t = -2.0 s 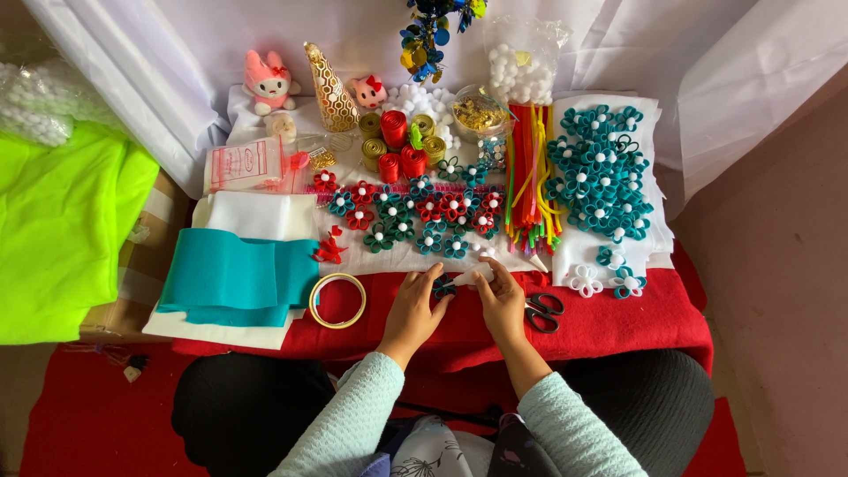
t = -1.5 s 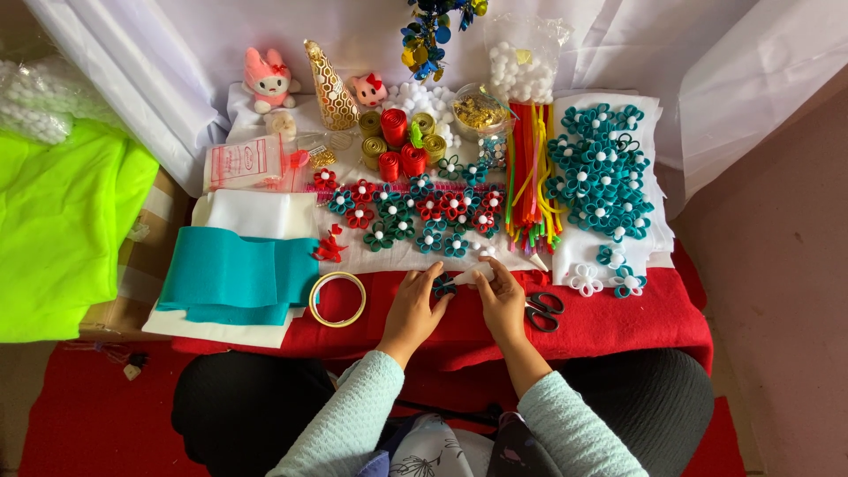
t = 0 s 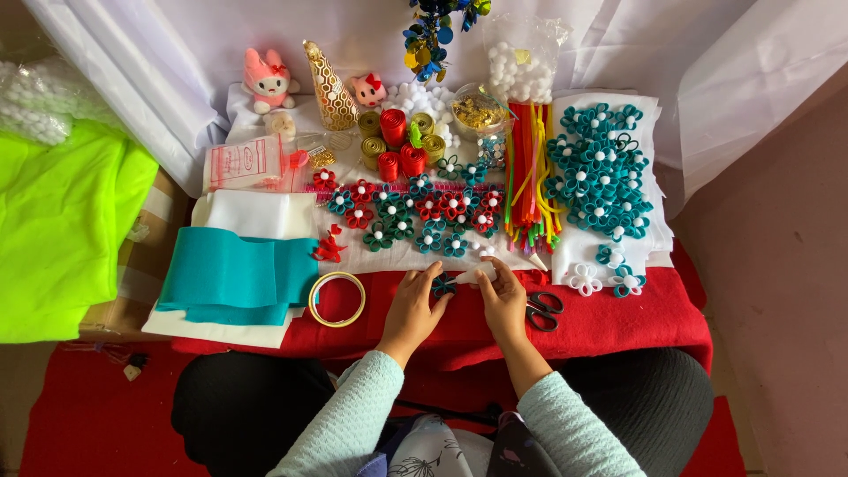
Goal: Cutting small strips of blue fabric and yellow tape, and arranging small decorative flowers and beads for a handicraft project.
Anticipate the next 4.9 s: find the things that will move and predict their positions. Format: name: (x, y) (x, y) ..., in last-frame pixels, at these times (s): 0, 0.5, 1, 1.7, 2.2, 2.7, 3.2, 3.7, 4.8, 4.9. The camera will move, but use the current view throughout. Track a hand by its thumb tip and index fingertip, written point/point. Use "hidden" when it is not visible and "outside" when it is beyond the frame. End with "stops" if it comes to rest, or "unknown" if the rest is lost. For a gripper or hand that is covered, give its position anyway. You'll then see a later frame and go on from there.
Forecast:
small white glue bottle: (472, 276) (472, 276) (489, 282) (404, 284) stops
left hand: (449, 296)/(441, 263) (450, 295)/(441, 262) (451, 300)/(440, 287) (413, 284)/(406, 284) stops
right hand: (476, 272)/(483, 256) (477, 273)/(483, 257) (498, 285)/(498, 279) (490, 269)/(497, 257) (469, 281)/(466, 273) (450, 282)/(447, 278) (449, 282)/(448, 279) (448, 283)/(447, 280) outside (517, 215)/(519, 217)

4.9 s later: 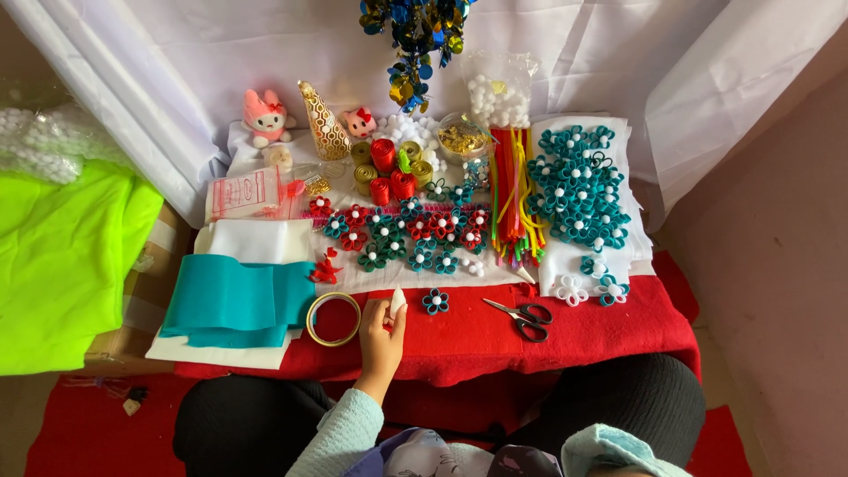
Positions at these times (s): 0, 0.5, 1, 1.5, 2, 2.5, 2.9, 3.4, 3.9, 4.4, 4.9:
small white glue bottle: (398, 303) (397, 300) (398, 301) (400, 299) (446, 304) (515, 260) stops
left hand: (405, 305)/(396, 303) (406, 303)/(397, 302) (407, 304)/(398, 303) (410, 307)/(402, 302) (451, 315)/(442, 302) (440, 312)/(426, 293) (446, 317)/(427, 295) (447, 317)/(428, 295) (443, 317)/(429, 296) stops
right hand: (485, 226)/(488, 228) (502, 222)/(504, 221) unknown

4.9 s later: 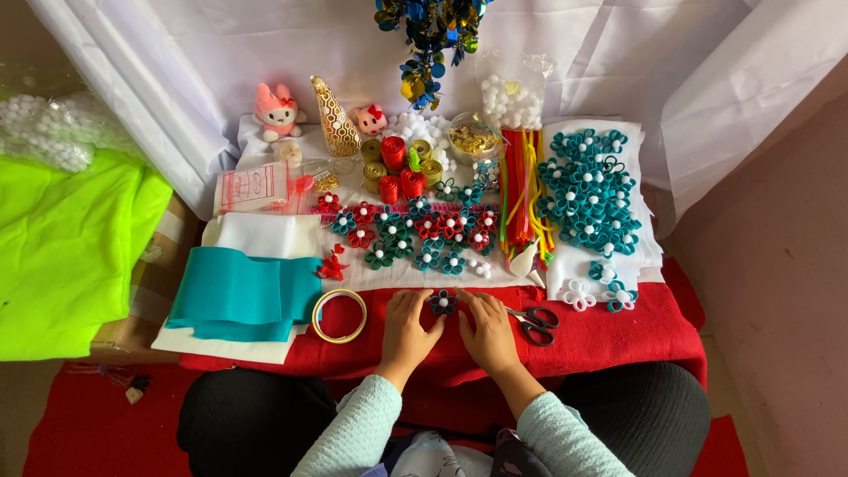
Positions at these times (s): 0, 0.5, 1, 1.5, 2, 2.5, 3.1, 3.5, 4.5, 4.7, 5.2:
left hand: (443, 316)/(433, 294) (433, 315)/(435, 295) (432, 317)/(434, 297) (433, 316)/(434, 299) (432, 313)/(434, 298) (428, 310)/(434, 299) stops
right hand: (463, 313)/(457, 290) (466, 313)/(454, 293) (459, 318)/(441, 301) (460, 318)/(442, 300) (467, 313)/(457, 289) (462, 311)/(457, 287) (458, 310)/(450, 286) (466, 311)/(454, 286) (461, 309)/(458, 299) stops

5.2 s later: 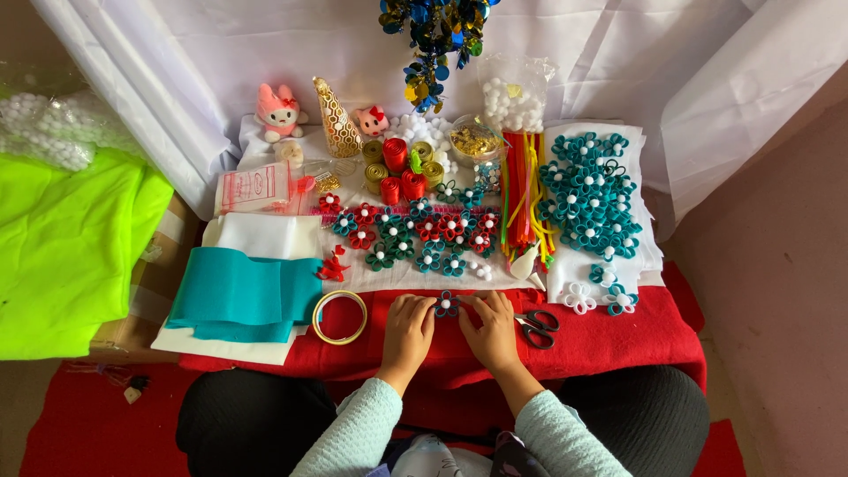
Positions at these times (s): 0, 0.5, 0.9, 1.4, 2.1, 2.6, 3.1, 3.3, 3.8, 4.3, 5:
left hand: (433, 308)/(437, 300) (428, 310)/(432, 301) (431, 310)/(435, 302) (429, 311)/(435, 297) (427, 310)/(433, 298) (429, 312)/(434, 297) (436, 317)/(436, 298) (444, 323)/(436, 297) (443, 319)/(437, 298) (440, 320)/(438, 302) (436, 318)/(435, 302)
right hand: (461, 309)/(458, 298) (473, 310)/(462, 303) (469, 312)/(458, 305) (464, 311)/(456, 294) (466, 311)/(458, 290) (464, 312)/(452, 288) (467, 314)/(455, 288) (465, 313)/(458, 287) (466, 310)/(458, 293) (462, 317)/(443, 308) (466, 312)/(454, 302)

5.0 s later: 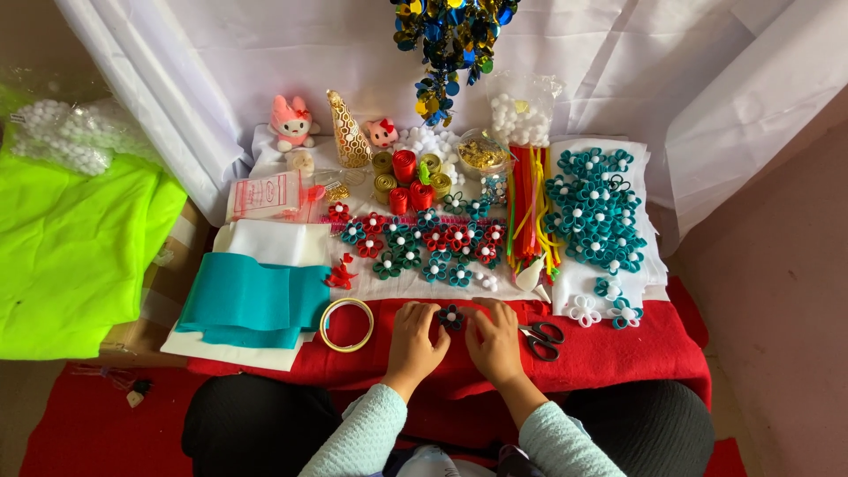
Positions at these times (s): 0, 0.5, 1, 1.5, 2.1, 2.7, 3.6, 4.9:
teal fabric loop flower: (450, 318) (448, 317) (449, 319) (449, 317) (450, 316) (448, 314) (404, 290) (413, 282)
small white bead: (452, 317) (451, 317) (450, 317) (450, 315) (449, 315) (448, 314) (404, 290) (413, 282)
black-handled scissors: (533, 335) (533, 335) (533, 335) (533, 335) (533, 335) (533, 335) (533, 336) (491, 305)
left hand: (441, 326)/(441, 310) (442, 326)/(442, 311) (435, 324)/(439, 309) (433, 321)/(441, 308) (434, 321)/(441, 316) (434, 319)/(440, 318) (392, 298)/(394, 294) (404, 289)/(407, 289)
right hand: (472, 321)/(460, 311) (465, 327)/(449, 315) (469, 322)/(462, 306) (466, 322)/(460, 308) (468, 325)/(450, 315) (478, 320)/(471, 305) (546, 353)/(548, 333) (494, 315)/(498, 299)

